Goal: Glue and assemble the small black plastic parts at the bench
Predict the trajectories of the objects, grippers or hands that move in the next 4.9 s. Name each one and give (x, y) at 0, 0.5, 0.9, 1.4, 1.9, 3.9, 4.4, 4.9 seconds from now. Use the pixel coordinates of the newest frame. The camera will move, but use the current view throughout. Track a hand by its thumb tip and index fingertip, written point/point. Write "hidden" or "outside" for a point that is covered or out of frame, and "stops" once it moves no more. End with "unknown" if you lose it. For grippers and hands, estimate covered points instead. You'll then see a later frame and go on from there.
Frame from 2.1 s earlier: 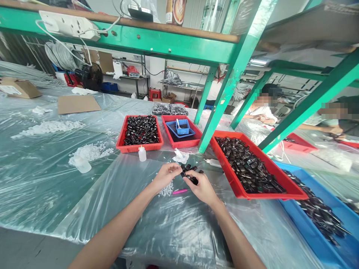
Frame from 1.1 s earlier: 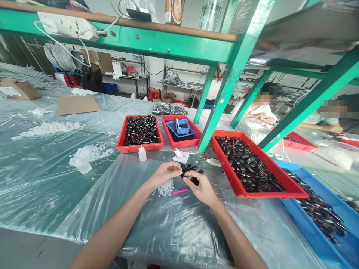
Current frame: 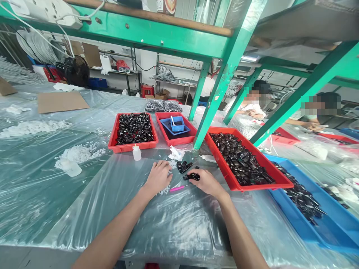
bunch of black plastic parts: (192, 176) (193, 173) (191, 172) (190, 173) (189, 172) hidden hidden (200, 168)
left hand: (171, 173)/(172, 172) (171, 168)/(173, 171) (170, 172)/(171, 174) (180, 165)/(179, 167) (180, 165)/(180, 166) (166, 168)/(165, 168) (165, 168)/(165, 169) (166, 164)/(168, 163)
right hand: (191, 178)/(187, 176) (186, 172)/(185, 172) (185, 172)/(183, 171) stops

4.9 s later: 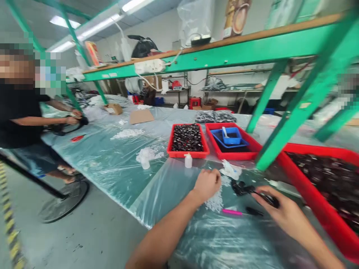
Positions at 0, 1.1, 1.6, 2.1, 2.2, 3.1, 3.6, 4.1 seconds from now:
bunch of black plastic parts: (269, 199) (255, 197) stops
left hand: (217, 180)/(219, 179) (238, 189)/(240, 187) (244, 189)/(238, 188) (244, 189)/(242, 192) (243, 189)/(241, 192) (240, 189)/(238, 189) (241, 190)/(237, 188) (243, 193)/(236, 189)
right hand: (252, 197)/(256, 194) (242, 193)/(244, 191) (242, 194)/(245, 190) (244, 192)/(244, 192) stops

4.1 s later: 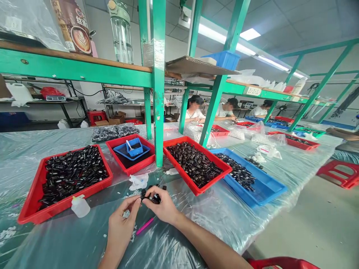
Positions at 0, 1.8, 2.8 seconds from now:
bunch of black plastic parts: (153, 198) (159, 205) (170, 206)
right hand: (144, 199)/(145, 198) (149, 199)/(151, 200) (169, 213)/(166, 202)

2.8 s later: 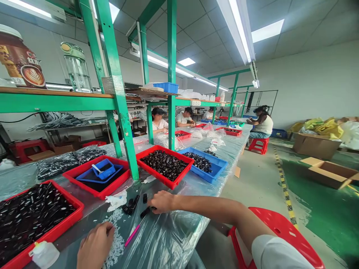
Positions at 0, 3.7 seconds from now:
bunch of black plastic parts: (153, 207) (131, 213)
left hand: (111, 227)/(112, 234) (124, 206)/(124, 204)

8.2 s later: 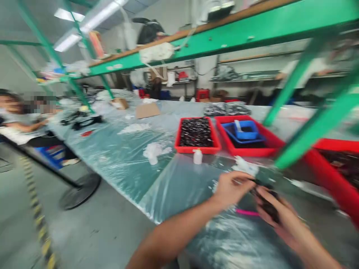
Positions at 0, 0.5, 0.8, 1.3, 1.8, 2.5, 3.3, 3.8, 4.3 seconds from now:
bunch of black plastic parts: (269, 204) (267, 206) (286, 197) (275, 198) (288, 201) (271, 199) (270, 201) (267, 200) (274, 218)
left hand: (258, 183)/(256, 180) (255, 188)/(257, 189) (240, 175)/(240, 178) (240, 186)/(243, 187) (243, 193)/(246, 197) (250, 186)/(252, 187) (255, 192)/(259, 192) (258, 197)/(256, 188) unknown
right hand: (258, 190)/(259, 197) (265, 188)/(258, 195) (275, 193)/(271, 187) (275, 202)/(268, 193) (286, 205)/(277, 193) (263, 199)/(262, 198) (260, 201)/(261, 202) (257, 205)/(261, 204) (264, 199)/(259, 209)

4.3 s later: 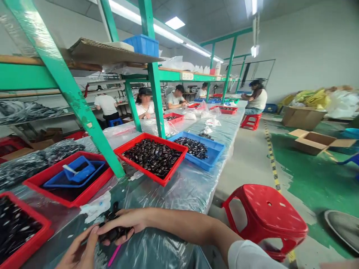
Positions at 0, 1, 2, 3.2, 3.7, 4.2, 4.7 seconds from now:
bunch of black plastic parts: (115, 232) (125, 197) (115, 218) (113, 210) (112, 215) stops
right hand: (95, 234)/(106, 239) (112, 201)/(121, 201) (104, 229)/(113, 226) (103, 219)/(112, 216) (102, 227)/(108, 224) (105, 228)/(108, 225) (101, 227)/(107, 224)

